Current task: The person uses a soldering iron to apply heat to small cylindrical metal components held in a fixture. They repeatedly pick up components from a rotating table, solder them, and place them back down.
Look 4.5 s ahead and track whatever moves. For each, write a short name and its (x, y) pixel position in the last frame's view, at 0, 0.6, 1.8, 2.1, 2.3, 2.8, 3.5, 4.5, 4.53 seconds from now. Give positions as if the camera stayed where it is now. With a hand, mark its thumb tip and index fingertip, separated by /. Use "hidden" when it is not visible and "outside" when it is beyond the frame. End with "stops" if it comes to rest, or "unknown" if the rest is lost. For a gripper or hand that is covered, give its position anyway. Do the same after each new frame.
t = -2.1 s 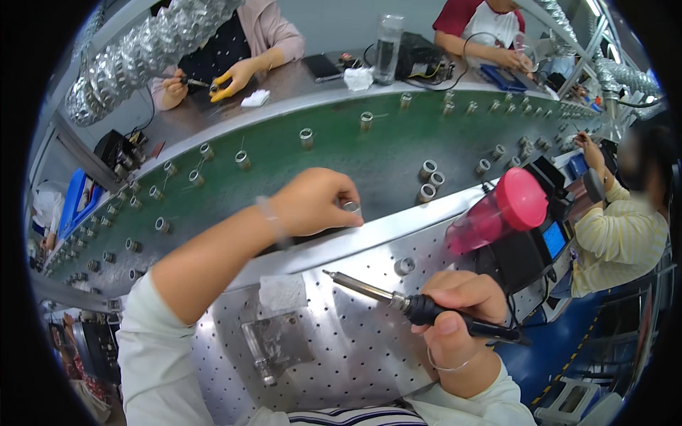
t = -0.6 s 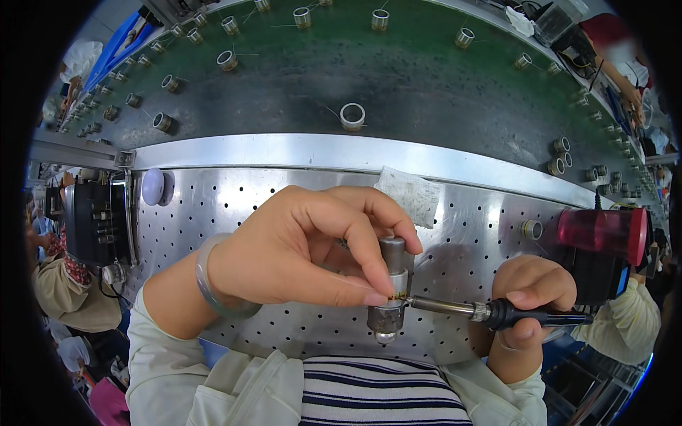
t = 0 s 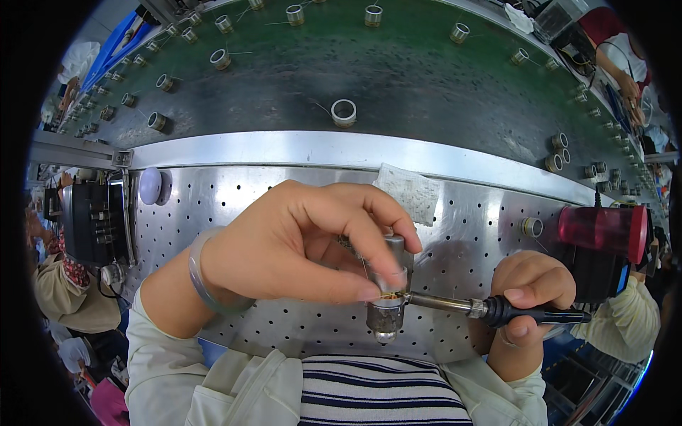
black-handled soldering iron: (497, 311) (496, 314) (504, 300) (503, 303) (502, 306) (505, 305) (507, 301) (526, 285) (528, 283)
small metal cylinder with wire leads: (392, 286) (391, 285) (401, 282) (402, 281) (403, 280) (406, 279) (410, 278) (414, 264) (415, 252)
left hand: (372, 301)/(403, 262) (384, 295)/(423, 211) (386, 291)/(418, 201) (388, 291)/(419, 200) (390, 290)/(421, 199) (394, 288)/(420, 200) (397, 287)/(420, 200) (399, 270)/(434, 192) (400, 255)/(434, 180)
right hand: (495, 329)/(514, 295) (491, 337)/(513, 301) (512, 321)/(524, 282) (507, 324)/(520, 287) (502, 325)/(520, 289) (505, 327)/(522, 291) (506, 322)/(523, 286) (543, 292)/(541, 265) (548, 288)/(544, 263)

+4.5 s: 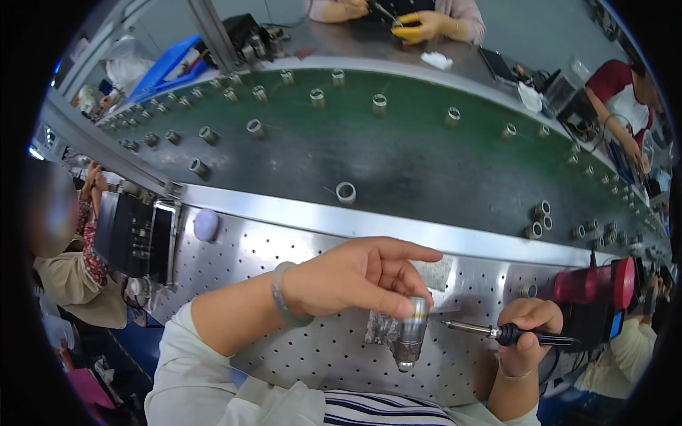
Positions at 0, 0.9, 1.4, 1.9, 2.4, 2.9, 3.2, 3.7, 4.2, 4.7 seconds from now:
black-handled soldering iron: (507, 334) (516, 339) (527, 350) (554, 346) (518, 335) (503, 348) stops
small metal cylinder with wire leads: (417, 309) hidden hidden (244, 143) stops
small metal cylinder with wire leads: (534, 230) (534, 230) (534, 230) (518, 223) (416, 284) (416, 327) (420, 328) (423, 331) (430, 327) (429, 328)
left hand: (405, 310)/(437, 255) (265, 133)/(265, 114) (394, 138)/(416, 115) (510, 232)/(512, 215) (405, 293)/(427, 271) (411, 342)/(443, 292) (417, 339)/(449, 299) (411, 342)/(423, 330) (413, 342)/(423, 331) (416, 333)/(453, 298)
right hand: (522, 338)/(524, 319) (531, 343)/(530, 330) (530, 353)/(541, 340) (555, 352)/(565, 337) (536, 340)/(532, 323) (513, 352)/(519, 333) (507, 355)/(515, 334) (501, 361)/(512, 335) (497, 362)/(512, 336) (498, 366)/(512, 341)

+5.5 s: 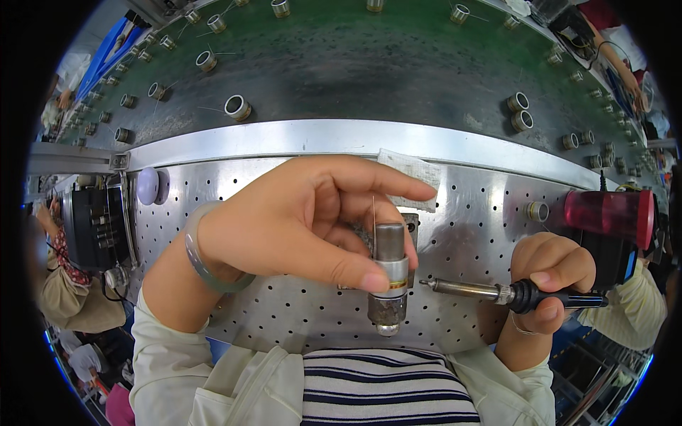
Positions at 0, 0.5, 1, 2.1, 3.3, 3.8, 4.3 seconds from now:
black-handled soldering iron: (521, 296) (507, 290) (512, 294) (528, 293) (558, 276) (561, 279) (571, 282)
small metal cylinder with wire leads: (391, 275) (397, 276) (403, 274) (424, 276) (202, 70) (253, 47) (253, 47)
small metal cylinder with wire leads: (517, 102) (517, 102) (517, 102) (517, 102) (517, 102) (517, 102) (486, 88)
left hand: (377, 285)/(425, 191) (378, 282)/(420, 194) (385, 281)/(425, 193) (419, 284)/(446, 194) (215, 68)/(209, 44) (281, 50)/(287, 13) (472, 93)/(493, 85)
right hand: (532, 323)/(541, 277) (512, 317)/(528, 275) (514, 315)/(530, 275) (537, 311)/(546, 273) (579, 281)/(572, 255) (570, 288)/(574, 266) (576, 291)/(583, 269)

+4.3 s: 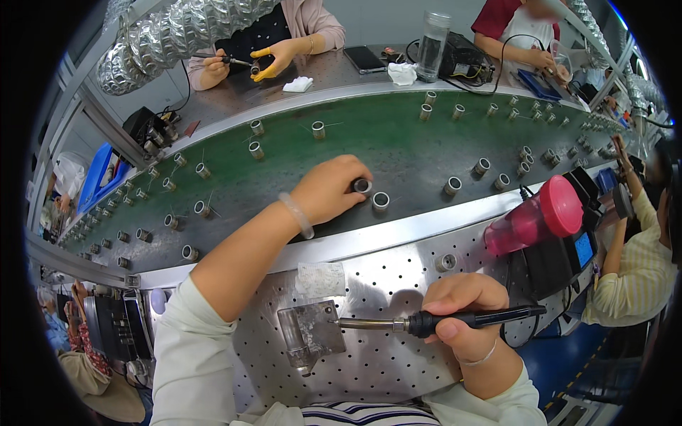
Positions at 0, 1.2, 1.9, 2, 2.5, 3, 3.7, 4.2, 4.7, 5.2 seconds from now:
black-handled soldering iron: (421, 324) (402, 327) (399, 335) (397, 336) (402, 334) (404, 335) (420, 326) (406, 324) (411, 326) (413, 329)
small metal cylinder with wire leads: (361, 186) (303, 335) (309, 334) (309, 335) (314, 331) (314, 330) (318, 331) (329, 332) stops
left hand: (354, 195)/(368, 180) (281, 337)/(313, 265) (302, 343)/(308, 324) (302, 343)/(304, 327) (304, 346)/(301, 335) (305, 336)/(325, 299) (308, 340)/(333, 277) (316, 337)/(335, 283) stops
right hand: (432, 329)/(436, 309) (415, 330)/(418, 307) (406, 345)/(411, 316) (403, 348)/(407, 320) (407, 353)/(410, 319) (407, 353)/(411, 323) (424, 341)/(432, 312) (415, 338)/(420, 307) (419, 338)/(420, 308) (418, 344)/(419, 315)

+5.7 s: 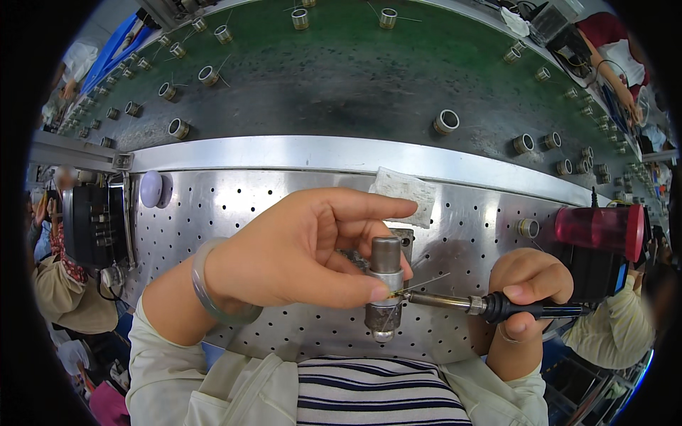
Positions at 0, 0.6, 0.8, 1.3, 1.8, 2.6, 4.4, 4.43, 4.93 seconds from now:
black-handled soldering iron: (496, 307) (514, 299) (519, 290) (520, 296) (548, 318) (562, 316) (500, 307) stops
small metal cylinder with wire leads: (389, 284) (392, 284) (381, 203) (249, 59) stops
small metal cylinder with wire leads: (447, 121) (447, 121) (447, 121) (447, 121) (440, 114) (287, 111) stops
small metal cylinder with wire leads: (523, 144) (523, 144) (523, 144) (523, 144) (523, 144) (518, 139) (408, 285) stops
left hand: (383, 297)/(410, 208) (380, 298)/(419, 214) (374, 203)/(399, 136) (301, 64)/(294, 16) (426, 129)/(437, 117) (504, 149)/(511, 113) (385, 311)/(395, 290) (385, 311)/(396, 291) (392, 290)/(433, 225)
right hand: (494, 329)/(512, 293) (522, 314)/(528, 282) (539, 305)/(540, 275) (527, 307)/(537, 285) (569, 332)/(564, 299) (563, 324)/(576, 303) (500, 328)/(518, 291) stops

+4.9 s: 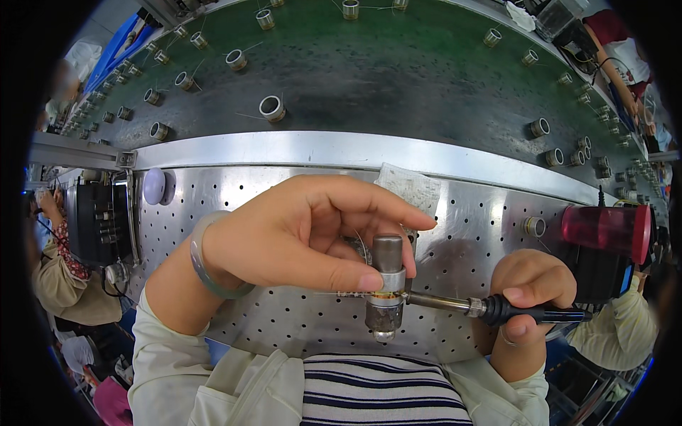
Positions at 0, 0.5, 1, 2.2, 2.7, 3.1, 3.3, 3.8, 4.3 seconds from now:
black-handled soldering iron: (496, 310) (497, 312) (510, 310) (507, 297) (510, 300) (508, 310) (518, 303) (515, 302) (519, 306)
small metal cylinder with wire leads: (390, 282) (396, 282) (395, 284) (405, 281) (410, 282) (416, 280) (419, 279) (424, 278) (435, 279)
left hand: (376, 286)/(422, 220) (379, 298)/(425, 213) (386, 301)/(430, 211) (386, 291)/(420, 232) (395, 285)/(434, 213) (404, 287)/(439, 208) (406, 289)/(441, 210) (412, 288)/(444, 210) (429, 291)/(451, 212)
right hand: (491, 329)/(513, 293) (492, 333)/(514, 297) (504, 332)/(524, 296) (513, 313)/(522, 281) (513, 313)/(526, 281) (503, 330)/(523, 296) (516, 325)/(534, 291) stops

